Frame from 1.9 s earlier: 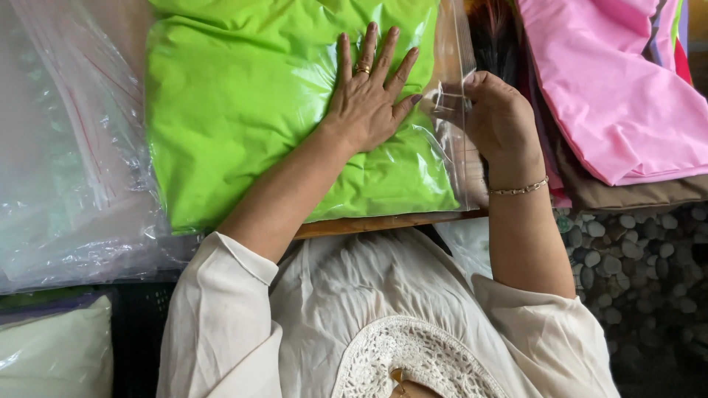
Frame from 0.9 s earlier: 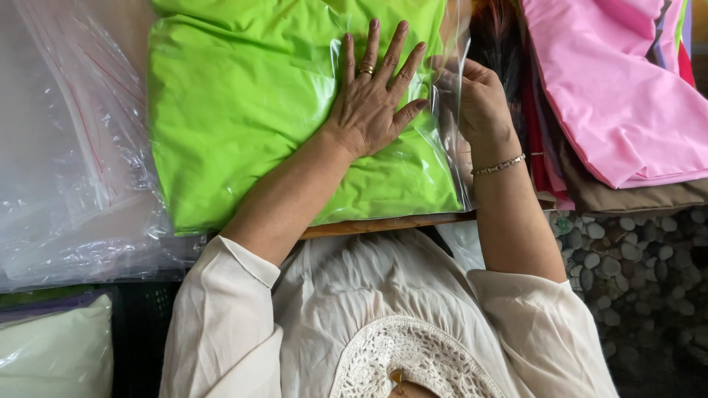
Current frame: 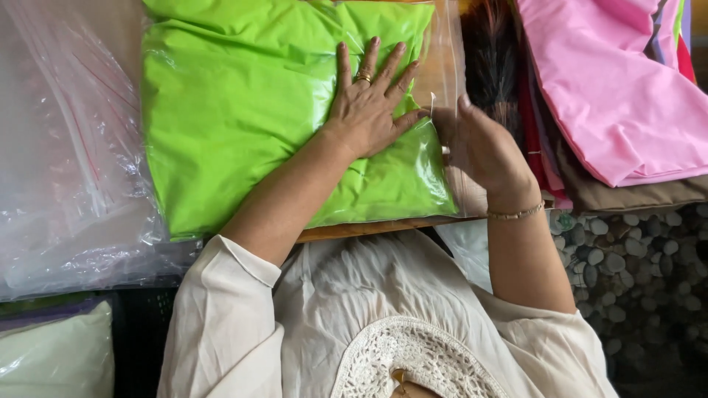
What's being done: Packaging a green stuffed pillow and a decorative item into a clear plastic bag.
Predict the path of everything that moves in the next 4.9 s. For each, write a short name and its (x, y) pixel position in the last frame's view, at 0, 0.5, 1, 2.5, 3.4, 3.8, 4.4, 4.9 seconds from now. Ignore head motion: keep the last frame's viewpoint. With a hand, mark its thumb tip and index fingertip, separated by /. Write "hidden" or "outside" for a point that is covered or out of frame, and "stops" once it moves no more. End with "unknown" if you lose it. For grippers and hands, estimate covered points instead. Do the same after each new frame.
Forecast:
left hand: (427, 114)/(417, 59) (427, 113)/(415, 59) (430, 121)/(417, 61) (437, 137)/(425, 64) (432, 129)/(417, 67) (432, 129)/(417, 66) (432, 125)/(416, 64) (430, 133)/(415, 65)
right hand: (463, 99)/(414, 111) (437, 156)/(441, 138) (411, 178)/(409, 148) outside/(391, 10) (433, 200)/(451, 189) (433, 190)/(448, 189) (434, 193)/(439, 182) (452, 205)/(459, 201)

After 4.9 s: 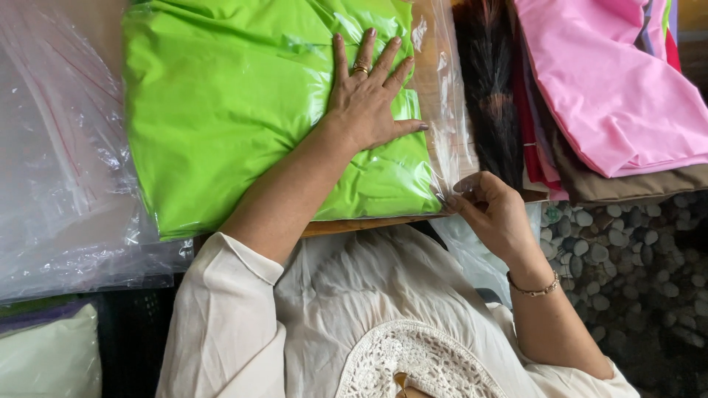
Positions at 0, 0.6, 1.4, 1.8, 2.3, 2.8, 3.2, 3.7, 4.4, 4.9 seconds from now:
dark feather duster: (490, 95) (490, 95) (490, 95) (490, 95) (490, 95) (490, 83) (523, 53) (369, 74) (386, 54) (498, 93)
left hand: (427, 125)/(412, 55) (395, 63)/(393, 25) (336, 40)/outside (405, 52)/(395, 5) (396, 65)/(385, 18) (398, 57)/(385, 3) (398, 48)/(369, 13) (372, 138)/(353, 105) (380, 126)/(372, 68) (386, 125)/(372, 67)
right hand: (450, 199)/(457, 194) (366, 167)/(392, 105) (386, 172)/(406, 106) (356, 156)/(384, 97) (353, 159)/(380, 99) (467, 128)/(494, 99) (521, 124)/(533, 86) (420, 149)/(411, 113) (430, 129)/(419, 98) (503, 134)/(499, 124)

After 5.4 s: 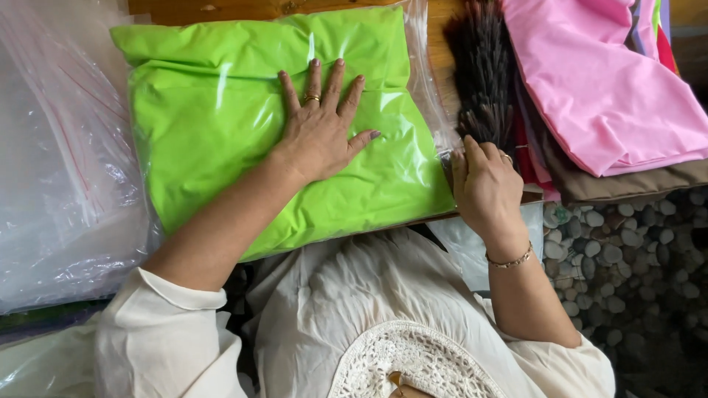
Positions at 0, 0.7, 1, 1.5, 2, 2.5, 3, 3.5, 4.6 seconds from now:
clear plastic zip bag: (297, 127) (295, 126) (292, 125) (290, 128) (288, 126) (287, 124) (287, 126) (277, 126) (289, 124)
left hand: (377, 130)/(361, 75) (428, 147)/(428, 106) (421, 153)/(433, 113) (419, 154)/(430, 115) (427, 144)/(423, 102) (455, 166)/(447, 150) (443, 162)/(432, 135) (442, 155)/(422, 141) (446, 164)/(433, 154)
right hand: (456, 155)/(465, 138) (444, 145)/(457, 148) (455, 176)/(459, 195) (460, 194)/(467, 208) (451, 194)/(469, 177) (461, 191)/(476, 164) (453, 191)/(454, 168) (421, 198)/(421, 188) (437, 71)/(439, 75)

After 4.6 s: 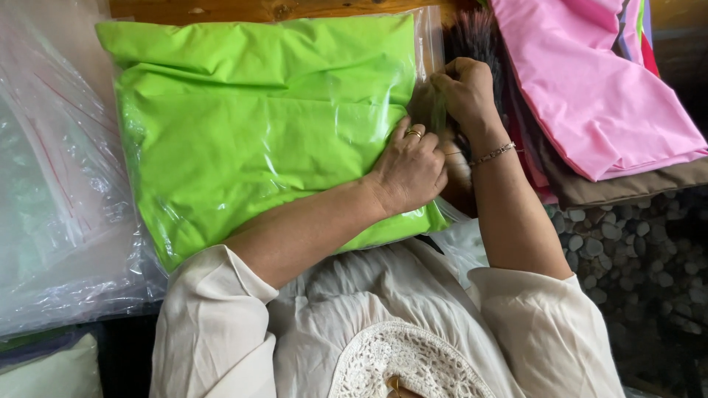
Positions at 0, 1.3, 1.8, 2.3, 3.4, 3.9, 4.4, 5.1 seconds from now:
green stuffed pillow: (268, 133) (272, 136) (268, 129) (182, 149) (195, 149) stops
clear plastic zip bag: (285, 133) (287, 136) (281, 130) (200, 150) (210, 148) stops
left hand: (447, 171)/(433, 161) (346, 87)/(346, 36) unknown
right hand: (433, 77)/(436, 81) (442, 134)/(441, 136) (423, 143)/(419, 142) (375, 152)/(384, 147) (375, 108)/(380, 118) (377, 102)/(380, 111) (376, 99)/(390, 106) (367, 90)/(370, 93)

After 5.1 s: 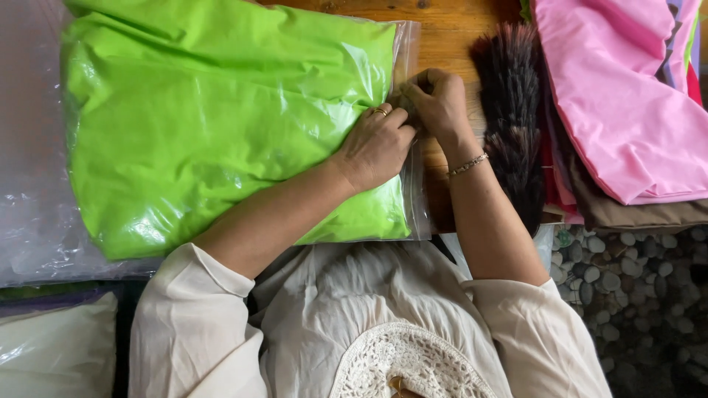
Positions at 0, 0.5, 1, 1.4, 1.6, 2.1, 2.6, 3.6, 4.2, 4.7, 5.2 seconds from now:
green stuffed pillow: (234, 127) (233, 128) (235, 129) (238, 127) (241, 128) (243, 129) (252, 128) (254, 124) (256, 126) (259, 121) (262, 122)
clear plastic zip bag: (248, 127) (246, 128) (248, 129) (250, 127) (254, 128) (257, 129) (265, 128) (269, 125) (271, 126) (274, 121) (276, 122)
left hand: (403, 135)/(401, 143) (393, 85)/(404, 76) (424, 66)/(403, 66) (396, 65)/(395, 74) (399, 51)/(396, 65) (395, 42)/(395, 57) (453, 94)/(447, 101) (434, 203)/(435, 178) (432, 200)/(436, 182) (434, 198)/(437, 163) (450, 163)/(422, 138)
right hand: (403, 88)/(406, 90) (418, 93)/(410, 88) (402, 124)/(414, 125) (415, 159)/(429, 171) (427, 191)/(438, 204) (430, 223)/(440, 232) (437, 217)/(453, 234) (448, 210)/(460, 222) (447, 197)/(453, 201) (444, 184)/(456, 195) (444, 180)/(460, 197)

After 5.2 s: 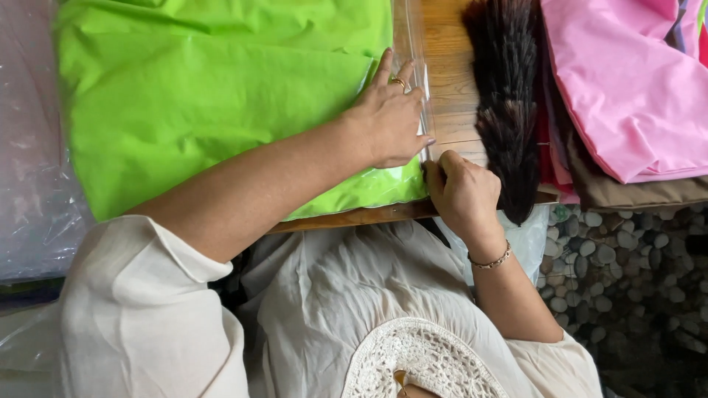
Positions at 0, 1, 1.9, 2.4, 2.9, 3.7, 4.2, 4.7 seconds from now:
left hand: (439, 144)/(410, 117) (432, 161)/(434, 96) (430, 166)/(431, 105) (432, 166)/(441, 98) (433, 163)/(410, 124) stops
right hand: (434, 162)/(450, 180) (440, 66)/(454, 69) (420, 29)/(425, 35) (424, 67)/(444, 95) (420, 88)/(445, 98) (424, 83)/(429, 91) (420, 68)/(426, 80) (426, 69)/(428, 74)

